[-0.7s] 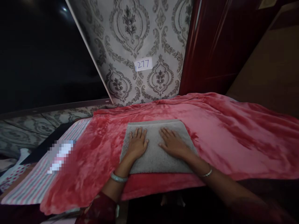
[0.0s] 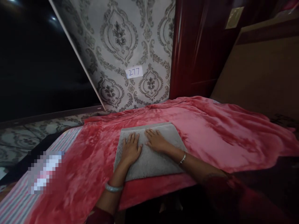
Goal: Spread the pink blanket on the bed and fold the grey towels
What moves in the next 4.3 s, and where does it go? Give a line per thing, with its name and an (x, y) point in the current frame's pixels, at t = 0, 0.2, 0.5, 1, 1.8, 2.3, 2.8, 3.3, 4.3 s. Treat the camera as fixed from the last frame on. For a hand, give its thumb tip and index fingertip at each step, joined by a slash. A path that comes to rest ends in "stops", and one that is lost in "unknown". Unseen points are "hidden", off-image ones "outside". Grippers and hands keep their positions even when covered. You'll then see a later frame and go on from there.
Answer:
grey towel: (149, 151) (149, 151) (149, 151) (149, 151) (152, 150) (153, 140) (155, 150) stops
left hand: (141, 144)/(138, 135) (140, 144)/(139, 134) (141, 144)/(139, 134) (141, 144)/(139, 134) (119, 165)/(125, 155) (112, 122)/(116, 125) unknown
right hand: (147, 142)/(145, 132) (160, 134)/(161, 126) (170, 134)/(172, 125) (170, 172)/(167, 150) (185, 155)/(177, 147) (180, 106)/(178, 110) (171, 126)/(171, 120) (158, 133)/(159, 126) (168, 129)/(168, 123)

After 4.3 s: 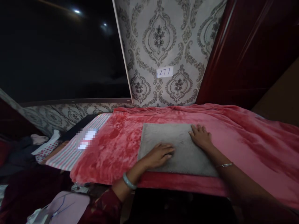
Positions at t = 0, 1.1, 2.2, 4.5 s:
left hand: (169, 156)/(174, 148) (160, 168)/(165, 157) (152, 146)/(149, 136) (145, 134)/(146, 134)
right hand: (189, 131)/(190, 125) (147, 138)/(143, 131) (193, 172)/(185, 159) (209, 151)/(206, 145)

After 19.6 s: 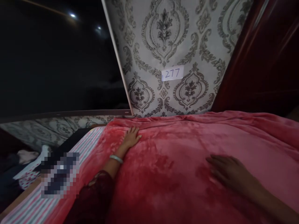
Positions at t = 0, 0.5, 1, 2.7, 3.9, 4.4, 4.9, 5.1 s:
pink fleece blanket: (213, 154) (213, 154) (196, 136) (202, 157) (219, 162) (227, 166) (221, 161) (218, 162)
left hand: (138, 134)/(137, 128) (135, 131)/(135, 126) (125, 120)/(125, 121) (185, 133)/(182, 125) (232, 153)/(229, 143) (228, 155)/(227, 145) (227, 157)/(227, 146) (226, 157)/(227, 147)
right hand: (210, 168)/(204, 160) (163, 141)/(159, 139) (164, 142)/(159, 141) (278, 160)/(265, 149) outside outside outside outside

